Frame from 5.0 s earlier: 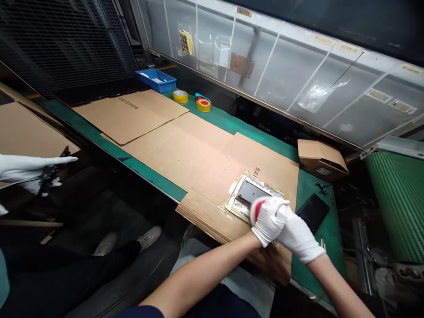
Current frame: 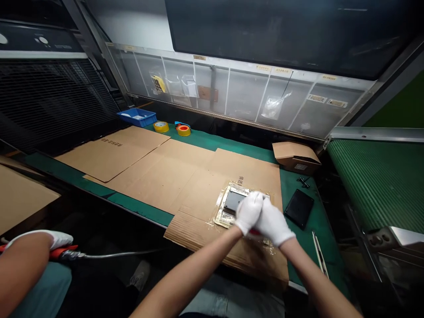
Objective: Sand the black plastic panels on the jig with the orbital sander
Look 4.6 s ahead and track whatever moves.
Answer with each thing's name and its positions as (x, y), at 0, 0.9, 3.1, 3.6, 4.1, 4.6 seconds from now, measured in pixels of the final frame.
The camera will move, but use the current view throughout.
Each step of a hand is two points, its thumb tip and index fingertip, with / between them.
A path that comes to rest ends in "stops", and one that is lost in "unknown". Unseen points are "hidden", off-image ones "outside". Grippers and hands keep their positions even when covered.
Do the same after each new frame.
orbital sander with red pad: (256, 225) (248, 220) (244, 216) (266, 215) (265, 196) (280, 198)
left hand: (261, 194)/(265, 199) (263, 212)/(271, 213) (236, 187)/(242, 187) (272, 185)/(277, 193) (251, 202)/(255, 197) (235, 228)/(239, 225)
right hand: (254, 214)/(256, 201) (263, 226)/(261, 216) unknown

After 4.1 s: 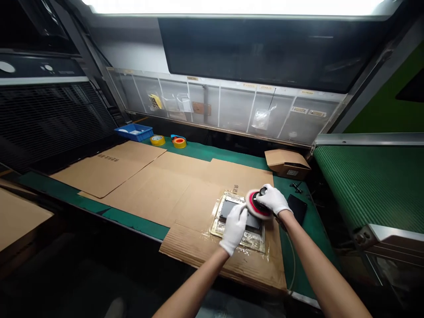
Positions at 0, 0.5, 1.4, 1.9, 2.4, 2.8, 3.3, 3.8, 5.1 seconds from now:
orbital sander with red pad: (259, 202) (272, 203) (275, 207) stops
black plastic panel: (240, 214) (240, 214) (208, 200) (159, 188) (160, 198) stops
black plastic panel: hidden hidden hidden hidden hidden (248, 238) (232, 272) outside (229, 240)
utility knife: (314, 257) (314, 257) (314, 257) (314, 257) (314, 257) (314, 257) (317, 254) outside (334, 275)
left hand: (245, 209)/(249, 204) (231, 236)/(235, 233) (191, 191)/(220, 191) (140, 191)/(161, 185) (221, 210)/(229, 205) (225, 208)/(257, 209) (228, 239)/(240, 250) (225, 295)/(230, 304) (237, 225)/(238, 216)
right hand: (259, 196)/(262, 192) (250, 199)/(255, 185) unknown

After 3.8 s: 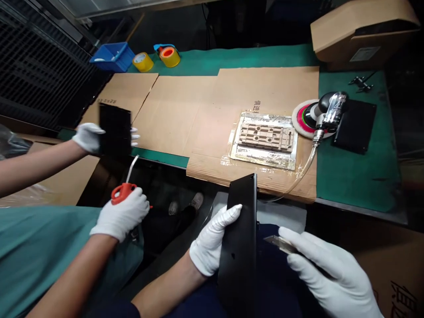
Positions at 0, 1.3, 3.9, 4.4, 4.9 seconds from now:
orbital sander with red pad: (318, 116) (318, 116) (254, 129) (263, 129) (273, 129)
black plastic panel: (240, 243) (244, 162) (249, 131) stops
utility knife: (285, 246) (377, 185) (358, 161) stops
left hand: (241, 210)/(247, 215) (253, 145)/(255, 135) (265, 96)/(274, 97) unknown
right hand: (290, 259)/(282, 233) (362, 189)/(372, 179) unknown

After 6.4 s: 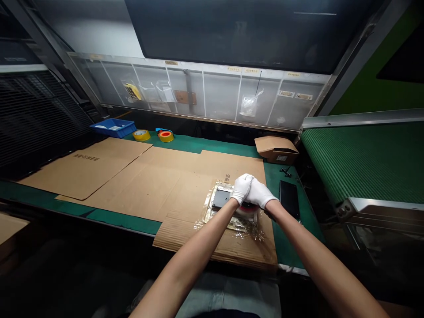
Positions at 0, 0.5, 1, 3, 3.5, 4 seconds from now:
orbital sander with red pad: (248, 207) (247, 206) (245, 205) (235, 188) (230, 193) (241, 190)
right hand: (243, 195)/(244, 183) (242, 195)/(244, 181) (241, 195)/(242, 183) (237, 190)/(238, 179) (234, 192)/(235, 183) (243, 187)/(244, 183)

